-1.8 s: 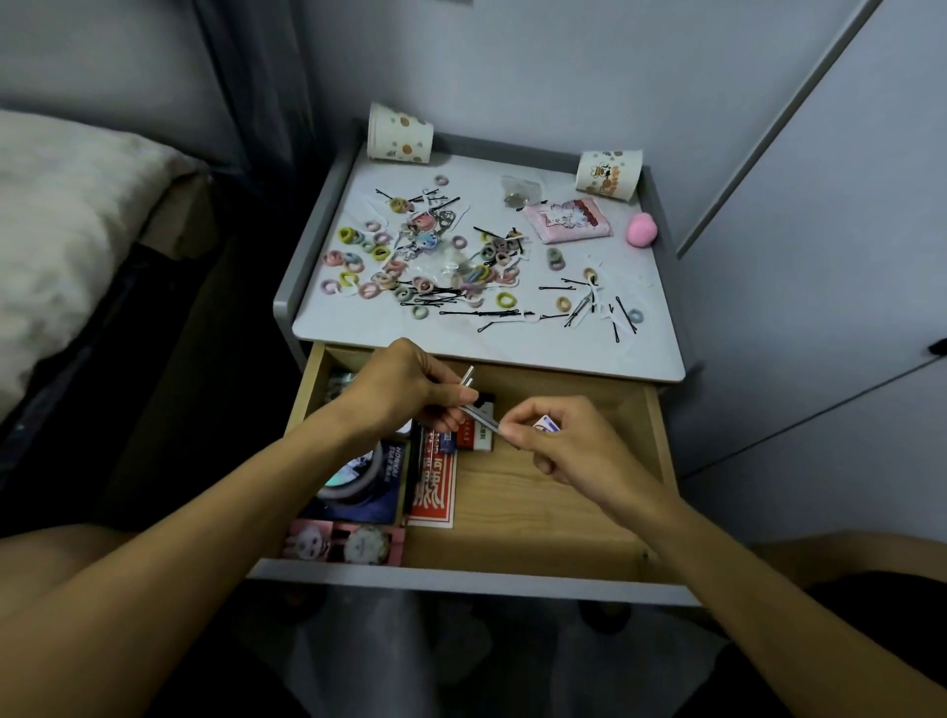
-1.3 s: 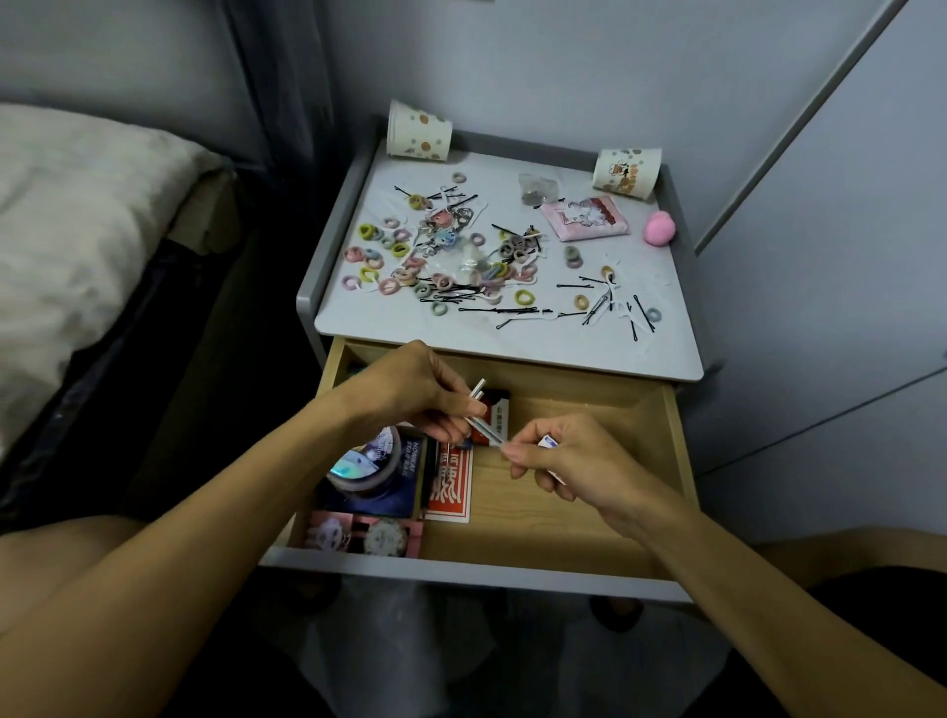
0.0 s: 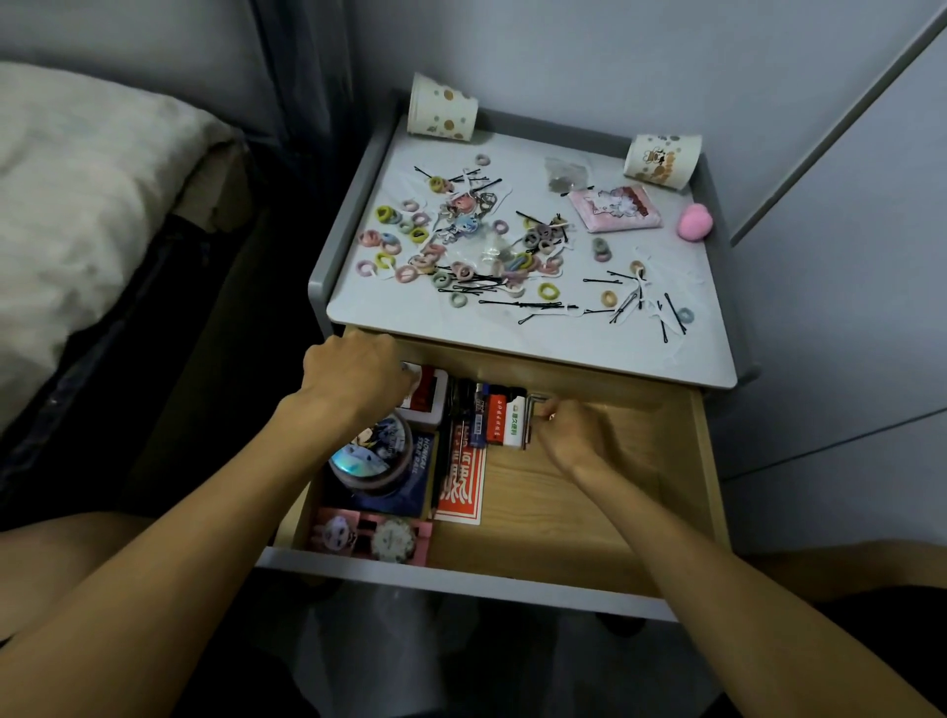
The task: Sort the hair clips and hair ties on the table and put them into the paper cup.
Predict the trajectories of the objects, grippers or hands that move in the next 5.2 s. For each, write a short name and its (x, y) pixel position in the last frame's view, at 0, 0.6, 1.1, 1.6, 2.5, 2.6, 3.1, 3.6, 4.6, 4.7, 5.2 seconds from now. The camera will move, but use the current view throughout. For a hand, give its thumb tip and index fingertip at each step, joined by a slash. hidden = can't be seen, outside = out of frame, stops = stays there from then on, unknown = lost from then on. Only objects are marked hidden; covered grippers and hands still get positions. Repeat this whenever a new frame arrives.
white and blue 2B eraser: hidden (558, 422) (552, 430) (541, 413) stops
pink cartoon tissue pack: (616, 207) (616, 207) (616, 207) (616, 207) (616, 207) (616, 207) (616, 207) (641, 202) (609, 264) (591, 274) (653, 255)
pink makeup sponge: (694, 222) (694, 222) (694, 222) (694, 222) (694, 222) (694, 222) hidden hidden (660, 297) (643, 307) (677, 301)
left hand: (416, 361)/(385, 358) (414, 360)/(384, 355) (408, 362)/(385, 363) (402, 361)/(386, 369) (510, 295)/(504, 269) (513, 283)/(511, 246) (560, 215)/(556, 203) (640, 216)/(620, 184) (603, 250)/(606, 257) (570, 275)/(584, 259) (498, 242)/(472, 216)
right hand: (540, 414)/(536, 423) (546, 432)/(543, 419) (545, 437)/(558, 430) (532, 420)/(536, 418) (642, 310)/(647, 294) (649, 313)/(663, 292) (677, 221)/(688, 187) (682, 226)/(705, 186) (650, 255)/(620, 264) (630, 269)/(606, 274) (667, 264)/(664, 255)

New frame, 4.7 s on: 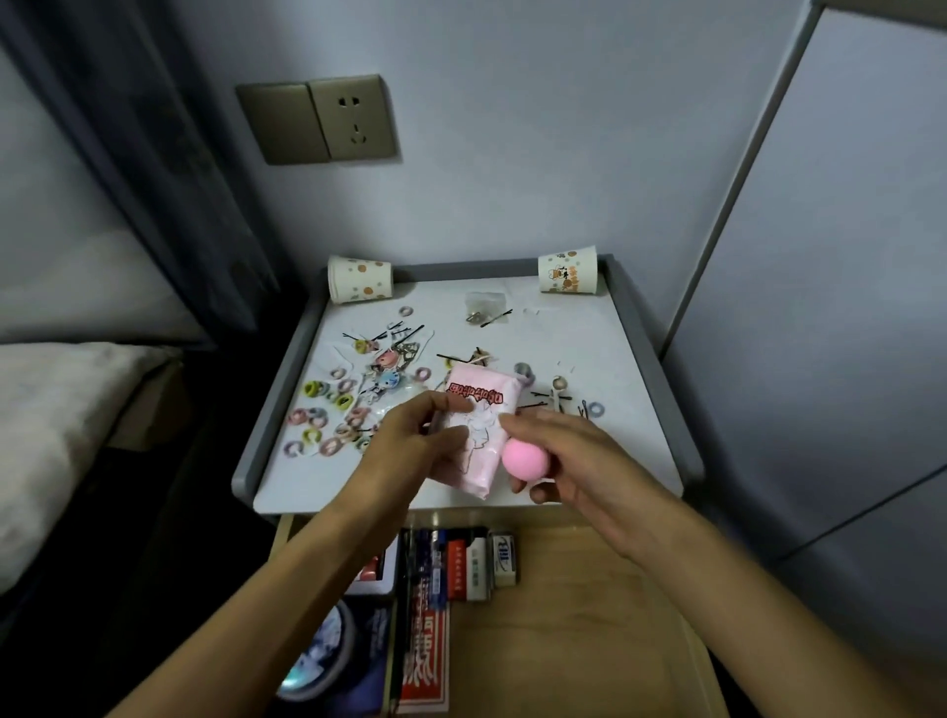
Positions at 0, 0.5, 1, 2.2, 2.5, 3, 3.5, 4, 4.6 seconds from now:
pink cartoon tissue pack: (476, 428) (538, 392) (514, 394) (475, 412) (470, 491) (493, 705) (455, 617) (452, 605) (462, 623)
pink makeup sponge: (525, 457) (570, 435) (548, 438) (520, 458) (536, 530) (552, 678) (563, 649) (561, 625) (576, 648)
keychain with pink and blue cartoon charms: (389, 369) (389, 369) (386, 360) (392, 290) (358, 427) hidden hidden hidden hidden
left hand: (460, 431)/(472, 411) (409, 397)/(385, 376) (394, 368)/(367, 367) (364, 278)/(374, 270) (338, 342)/(359, 339) (472, 583)/(460, 595) (436, 547)/(453, 565) (419, 538)/(430, 554) (459, 598)/(460, 614)
right hand: (501, 424)/(489, 427) (552, 398)/(549, 390) (532, 400)/(523, 394) (497, 422)/(486, 415) (496, 485)/(486, 485) (498, 662)/(497, 660) (516, 596)/(511, 612) (515, 572)/(507, 588) (526, 579)/(527, 579)

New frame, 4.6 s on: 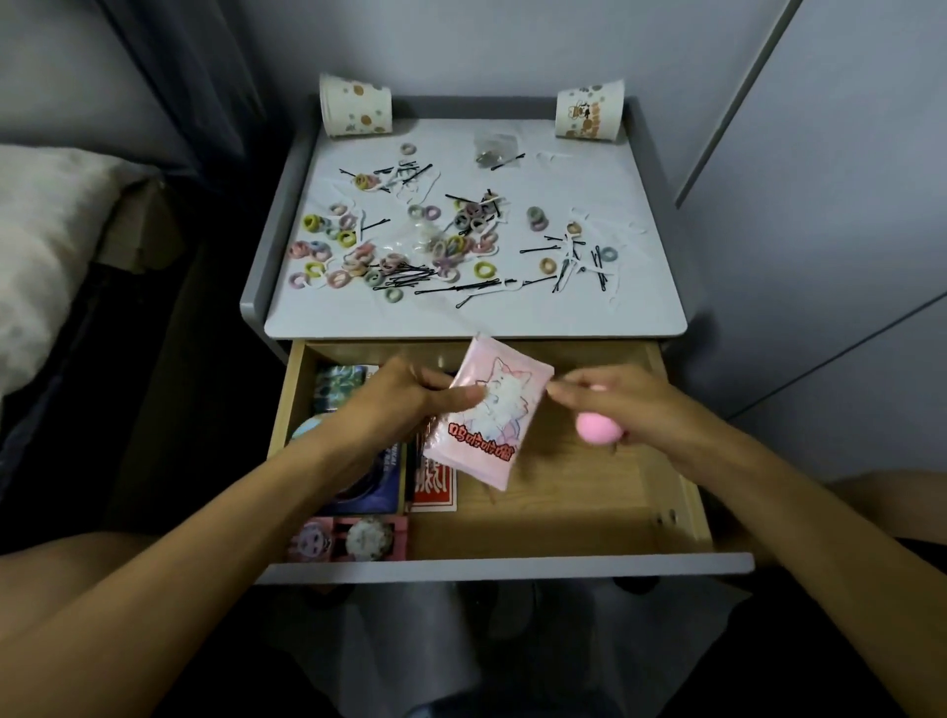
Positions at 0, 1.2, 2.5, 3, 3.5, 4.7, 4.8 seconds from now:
pink cartoon tissue pack: (490, 412) (578, 405) (580, 407) (591, 406) (599, 410) stops
pink makeup sponge: (598, 423) hidden (603, 382) (616, 376) (616, 385) stops
keychain with pink and blue cartoon charms: hidden (456, 434) (456, 429) (458, 425) (482, 413) (471, 432) (474, 437)
left hand: (484, 398)/(481, 417) (476, 385)/(486, 397) (475, 386)/(487, 404) (473, 387)/(486, 401) (461, 377)/(479, 373) (471, 397)/(469, 384) (469, 401)/(470, 385)
right hand: (546, 383)/(544, 389) (547, 430)/(556, 375) (556, 443)/(564, 388) (565, 444)/(579, 382) (478, 408)/(469, 418) (468, 431)/(472, 420) (474, 435)/(476, 426)

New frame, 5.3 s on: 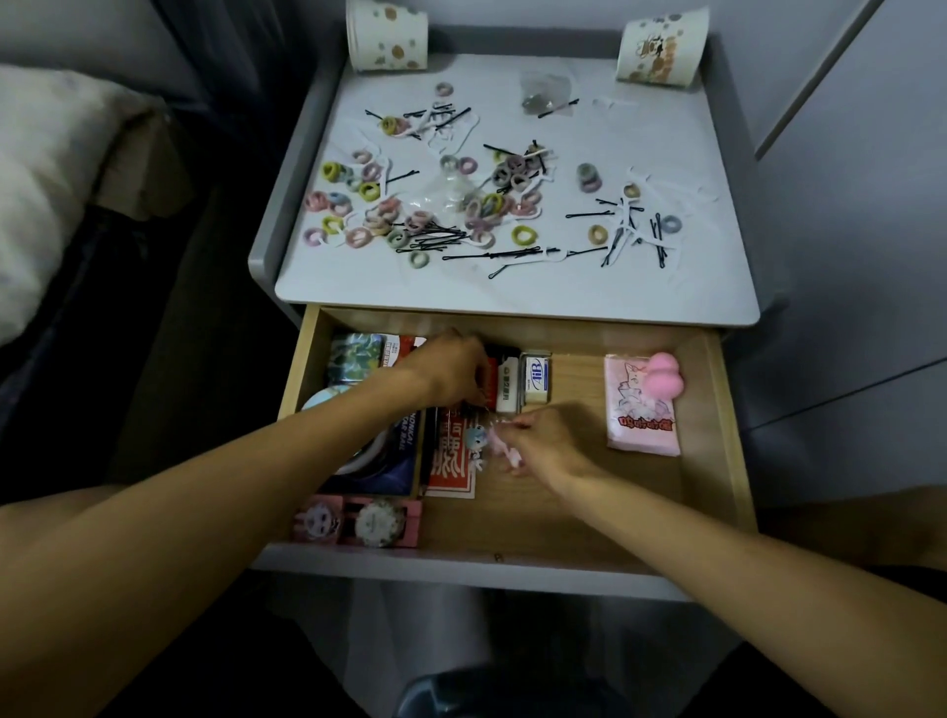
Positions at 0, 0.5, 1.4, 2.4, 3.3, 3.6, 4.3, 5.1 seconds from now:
small clear bag with dark metal pieces: (545, 96) (545, 96) (545, 96) (542, 41) (554, 326) (545, 398) (580, 391) (577, 387)
small clear bag with white pieces: (445, 195) (445, 195) (445, 195) (462, 154) (530, 334) (517, 380) (491, 421) (565, 382)
left hand: (482, 395)/(480, 388) (489, 395)/(487, 389) (441, 200)/(452, 197) (477, 129)/(451, 93) (546, 339)/(516, 360) (508, 365)/(507, 389) (492, 393)/(512, 384) (501, 362)/(497, 344)
right hand: (491, 429)/(488, 432) (509, 434)/(513, 452) (567, 207)/(557, 208) (536, 52)/(559, 8) (570, 308)/(561, 326) (554, 376)/(564, 316) (590, 382)/(576, 363) (570, 382)/(565, 376)

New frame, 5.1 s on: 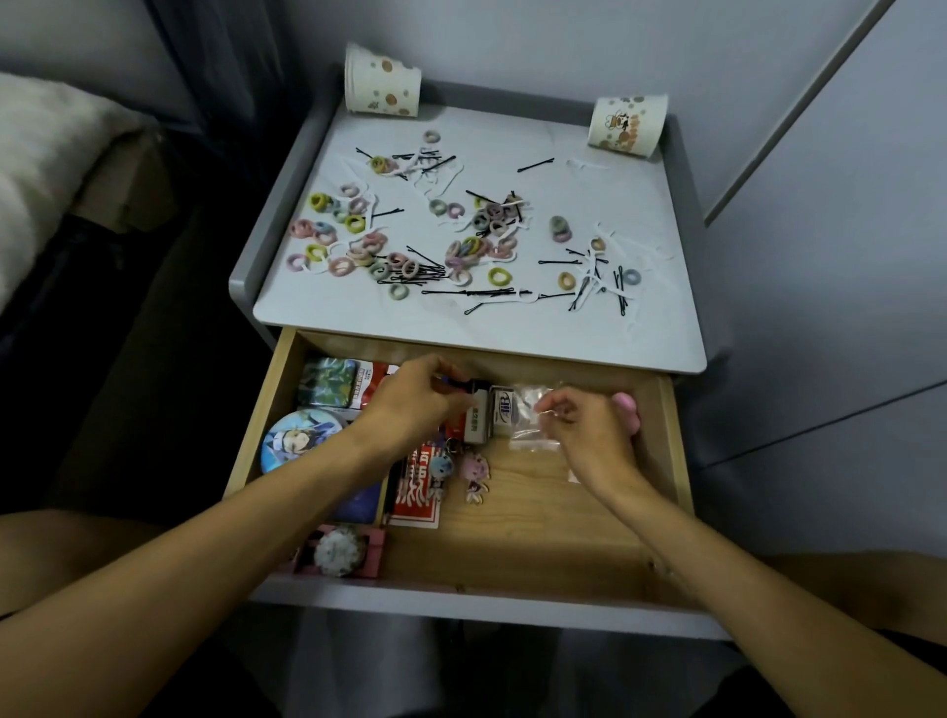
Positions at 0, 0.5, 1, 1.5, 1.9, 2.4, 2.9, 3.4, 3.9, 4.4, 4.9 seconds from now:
paper cup with cartoon print: (627, 124) (627, 124) (627, 124) (627, 106) (582, 158) (493, 267) (510, 264) stops
bunch of black bobby pins: (601, 292) (601, 292) (601, 292) (601, 292) (601, 292) (601, 292) (614, 290) (623, 293) (610, 266) (596, 264) (601, 248)
left hand: (472, 394)/(469, 377) (468, 395)/(467, 389) (565, 211)/(568, 202) (585, 150)/(583, 113) (599, 213)/(580, 81) (527, 304)/(493, 214) (541, 302)/(508, 213) (534, 300)/(499, 212) stops
right hand: (536, 417)/(531, 410) (560, 406)/(545, 381) (654, 181)/(646, 174) (655, 103)/(649, 110) (612, 159)/(607, 160) (608, 267)/(623, 268) (603, 289)/(628, 300) (610, 293)/(639, 292) (640, 270)/(639, 279) (594, 268)/(602, 274) (622, 257)/(623, 272)

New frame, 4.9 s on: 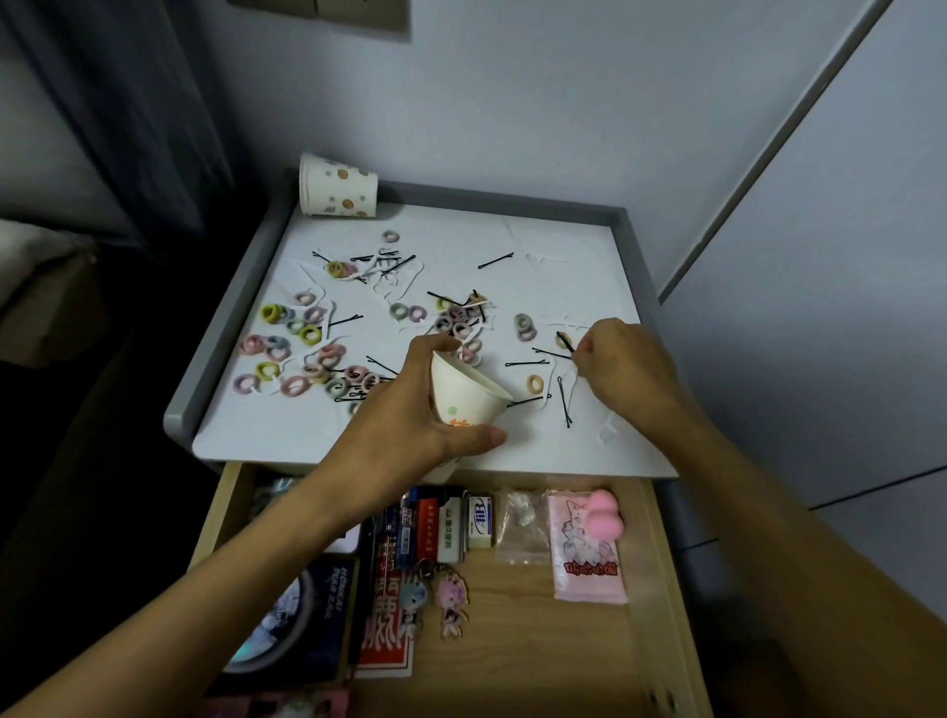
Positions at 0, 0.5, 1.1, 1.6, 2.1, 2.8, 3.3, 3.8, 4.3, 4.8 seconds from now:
paper cup with cartoon print: (468, 394) (468, 402) (456, 382) (453, 384) (450, 379) (443, 381) (443, 382) (449, 398) (408, 360) (364, 341)
bunch of black bobby pins: (567, 345) (481, 399) (471, 393) (469, 393) (468, 388) (463, 390) (462, 390) hidden hidden hidden
few black bobby pins: (564, 403) (567, 401) (571, 399) (574, 395) (546, 350) (514, 357) (531, 339) (466, 405) hidden hidden
left hand: (505, 433)/(462, 339) (495, 454)/(461, 339) (480, 435)/(448, 332) (480, 436)/(446, 334) (478, 430)/(444, 330) (476, 431)/(437, 331) (476, 431)/(438, 333) (470, 451)/(451, 341) (466, 404)/(409, 305) (423, 377)/(358, 288)
right hand: (588, 353)/(590, 368) (489, 395)/(477, 392) (563, 398)/(586, 400) (583, 387)/(590, 395) (558, 349)/(560, 341) (524, 363)/(527, 356) (565, 348)/(554, 332) (462, 393)/(451, 378) (511, 383)/(504, 373) (546, 389)/(536, 394)

